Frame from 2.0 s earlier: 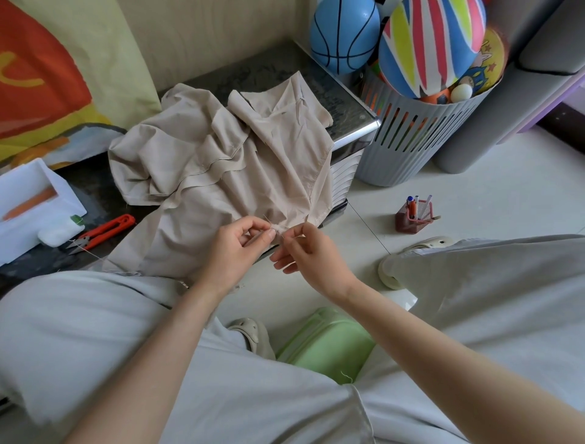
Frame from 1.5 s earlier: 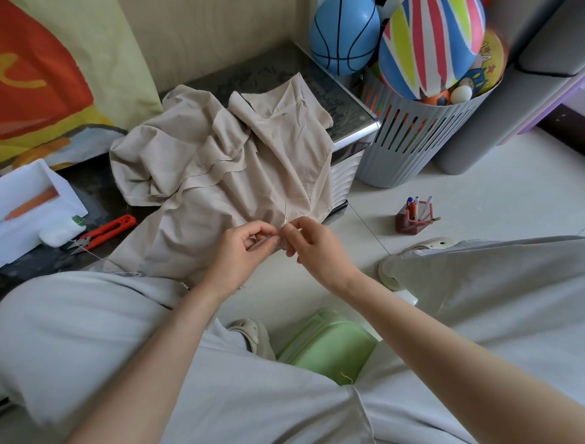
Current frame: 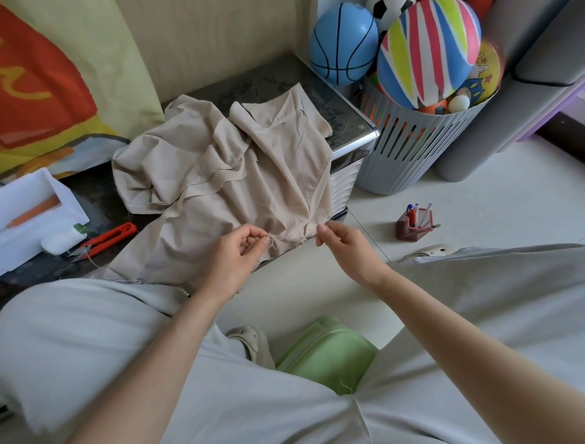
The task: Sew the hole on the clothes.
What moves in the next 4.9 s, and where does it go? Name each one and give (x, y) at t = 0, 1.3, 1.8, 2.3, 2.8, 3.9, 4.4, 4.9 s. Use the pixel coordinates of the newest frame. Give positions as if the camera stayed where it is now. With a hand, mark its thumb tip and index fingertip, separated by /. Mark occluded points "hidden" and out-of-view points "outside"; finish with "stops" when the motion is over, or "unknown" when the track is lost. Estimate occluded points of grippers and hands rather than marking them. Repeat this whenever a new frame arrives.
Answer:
sewing needle with white thread: (315, 222) (312, 250) (351, 219) (342, 219) (303, 222) (299, 223) (300, 213) (275, 189)
left hand: (267, 237)/(269, 241) (259, 235)/(261, 239) (269, 241)/(272, 243) (283, 263)/(284, 266) (264, 236)/(266, 247) (280, 257)/(280, 260) (280, 254)/(279, 257) (281, 259)/(281, 261)
right hand: (317, 224)/(320, 247) (309, 249)/(341, 263) (344, 229)/(363, 243) (340, 218)/(328, 231) (296, 236)/(294, 231) (295, 246)/(288, 237) (290, 221)/(291, 225) (265, 197)/(268, 205)

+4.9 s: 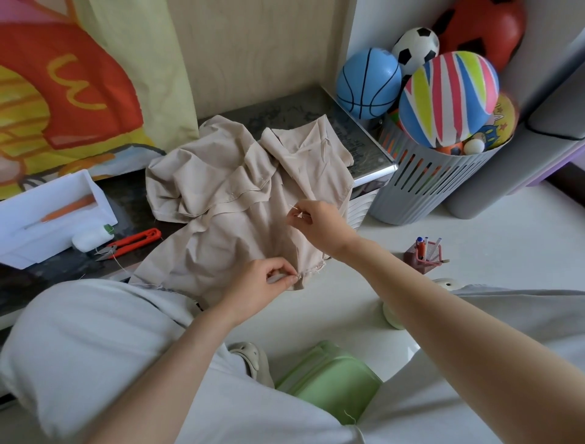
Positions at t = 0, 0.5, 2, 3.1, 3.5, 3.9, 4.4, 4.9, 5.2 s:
sewing needle with white thread: (298, 211) (305, 232) (301, 265) (319, 237) (296, 262) (294, 264) (297, 268) stops
left hand: (296, 278)/(297, 280) (294, 276)/(293, 279) (291, 268)/(290, 273) (294, 267)/(288, 273) (290, 269)/(289, 273) (285, 267)/(285, 270) (286, 267)/(288, 269) stops
right hand: (288, 217)/(290, 225) (307, 259)/(295, 239) (297, 267)/(305, 274) (323, 240)/(311, 248) (302, 260)/(286, 259) (305, 264)/(299, 265) (307, 268)/(302, 271) stops

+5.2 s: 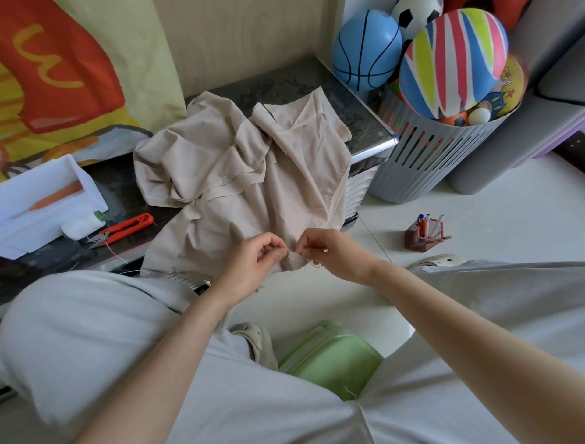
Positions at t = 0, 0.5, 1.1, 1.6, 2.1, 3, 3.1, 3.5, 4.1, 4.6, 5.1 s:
sewing needle with white thread: (292, 252) (291, 247) (284, 246) (278, 243) (291, 237) (277, 237) (273, 238) (289, 220) (324, 261) (314, 247) (304, 231)
left hand: (285, 250)/(288, 253) (288, 252)/(291, 257) (286, 248)/(289, 247) (284, 246)/(288, 246) (285, 239)/(285, 245) (280, 239)/(288, 241) (278, 244)/(288, 242) (278, 235)/(281, 242) (275, 232)/(277, 237) (273, 232)/(276, 238) (279, 236)/(282, 242)
right hand: (304, 251)/(299, 254) (305, 248)/(293, 251) (293, 244)/(296, 238) (291, 247)/(295, 239) (304, 241)/(301, 237) (283, 252)/(274, 234) (277, 251)/(269, 237) (289, 218)/(290, 226) (310, 274)/(315, 284) (348, 291)/(342, 282) (284, 243)/(286, 248)

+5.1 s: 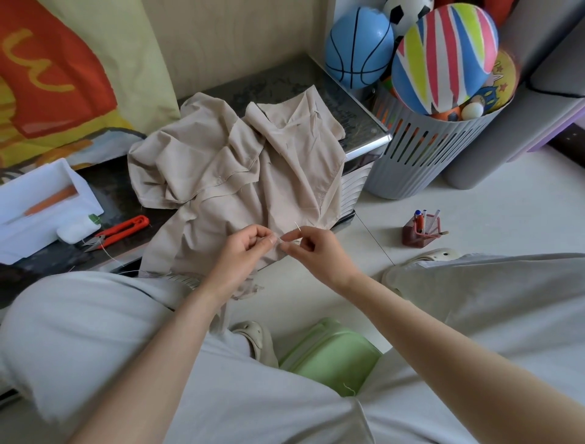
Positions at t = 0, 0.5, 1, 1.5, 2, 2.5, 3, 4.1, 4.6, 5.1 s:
sewing needle with white thread: (299, 229) (317, 234) (319, 224) (311, 218) (315, 229) (282, 241) (285, 243) (280, 241) (280, 235) (283, 236)
right hand: (280, 242)/(281, 247) (306, 251)/(314, 257) (306, 247)/(302, 234) (298, 231)/(299, 240) (301, 236)/(303, 245) (295, 248)/(290, 251) (295, 250)/(295, 257) (291, 244)/(285, 245) (288, 240)/(285, 234) (292, 242)/(288, 235)

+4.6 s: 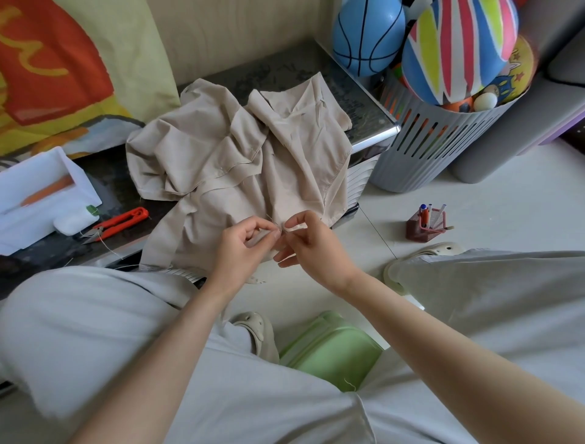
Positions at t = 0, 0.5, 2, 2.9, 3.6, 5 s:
sewing needle with white thread: (282, 230) (286, 231) (340, 189) (368, 244) (317, 225) (346, 218)
right hand: (291, 235)/(287, 230) (295, 237)/(291, 230) (329, 203)/(331, 208) (373, 254)/(366, 259) (324, 231)/(313, 236) (336, 219)/(337, 229)

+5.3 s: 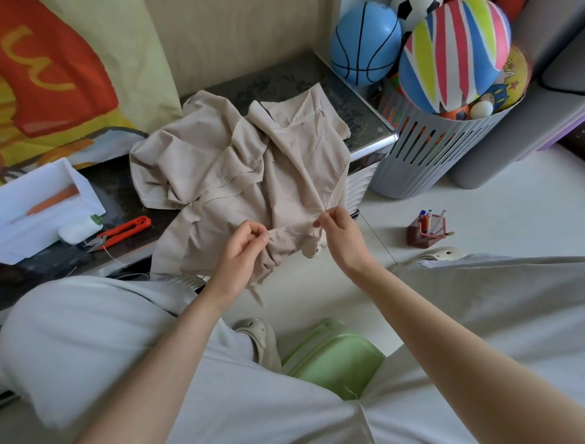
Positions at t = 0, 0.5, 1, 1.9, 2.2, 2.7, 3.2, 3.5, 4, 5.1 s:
sewing needle with white thread: (324, 210) (296, 210) (324, 191) (334, 191) (304, 221) (314, 222) (301, 226) (278, 235) (279, 248) (285, 250)
left hand: (266, 234)/(268, 239) (269, 240)/(268, 247) (288, 238)/(282, 240) (278, 249)/(276, 257) (273, 242)/(272, 251) (274, 246)/(273, 253) stops
right hand: (323, 213)/(318, 220) (291, 211)/(293, 220) (317, 195)/(315, 205) (326, 196)/(325, 206) (292, 227)/(293, 228) (300, 239)/(305, 232) (312, 227)/(299, 231) (287, 234)/(284, 238) (291, 244)/(285, 248) (295, 249)/(288, 253)

